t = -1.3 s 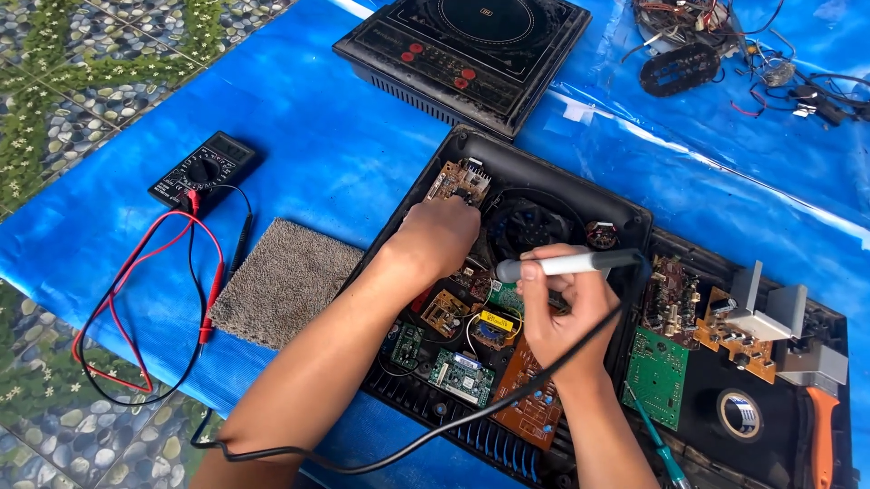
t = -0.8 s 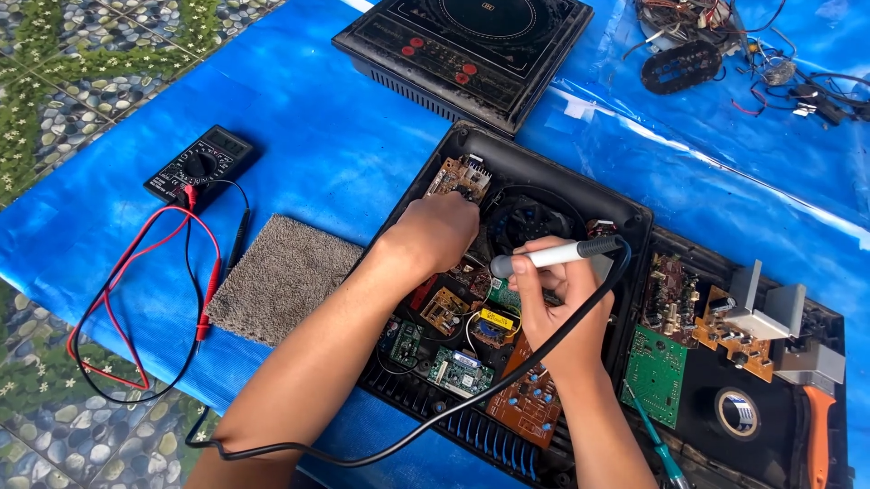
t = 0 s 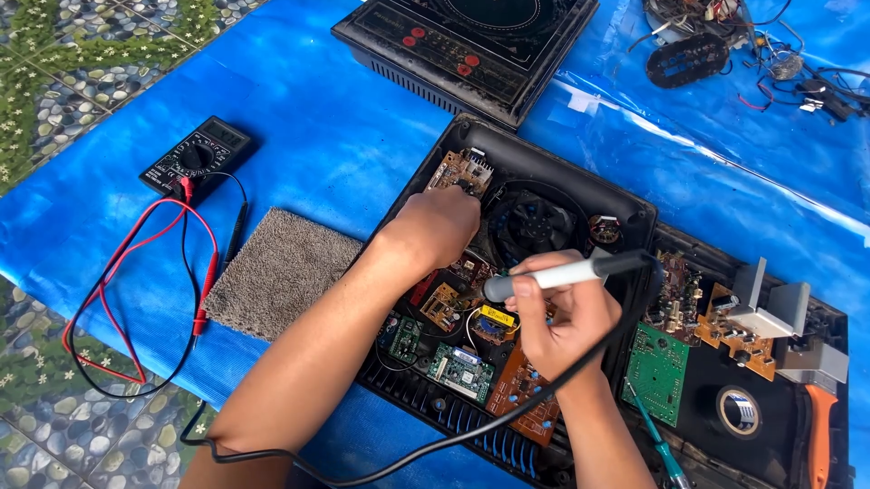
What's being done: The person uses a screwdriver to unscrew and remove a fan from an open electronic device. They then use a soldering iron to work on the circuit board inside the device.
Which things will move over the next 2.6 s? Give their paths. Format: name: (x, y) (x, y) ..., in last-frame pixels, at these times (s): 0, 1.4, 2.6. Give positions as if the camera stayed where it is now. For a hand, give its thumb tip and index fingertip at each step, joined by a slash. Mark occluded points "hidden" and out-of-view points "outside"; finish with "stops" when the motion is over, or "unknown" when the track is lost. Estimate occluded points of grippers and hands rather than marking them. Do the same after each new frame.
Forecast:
white and grey soldering iron with black cord: (567, 274) (522, 277) (529, 320)
left hand: (454, 230)/(455, 242) (454, 232)/(458, 237) (506, 301)/(493, 319)
right hand: (521, 277)/(524, 267) (487, 290)/(492, 276) (508, 342)/(514, 334)

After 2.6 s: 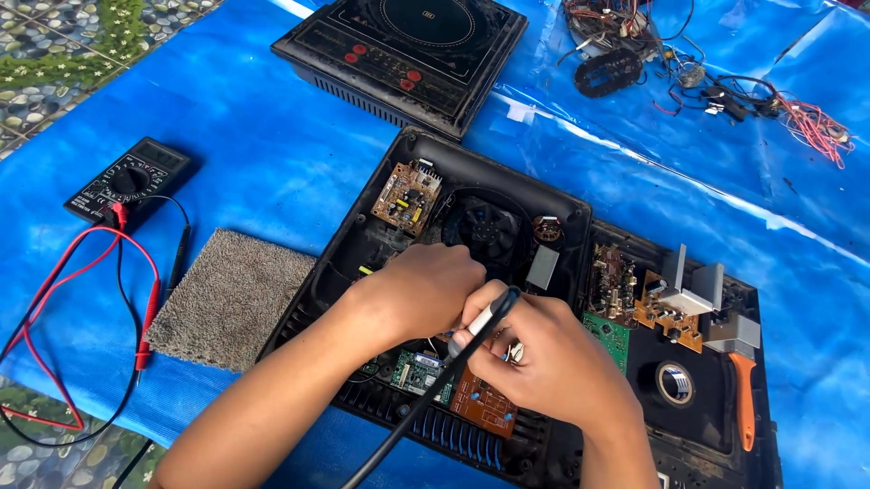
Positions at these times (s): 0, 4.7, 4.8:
white and grey soldering iron with black cord: (483, 321) (491, 396) (499, 372)
right hand: (465, 343)/(469, 335) (548, 379)/(555, 359) (565, 374)/(571, 337)

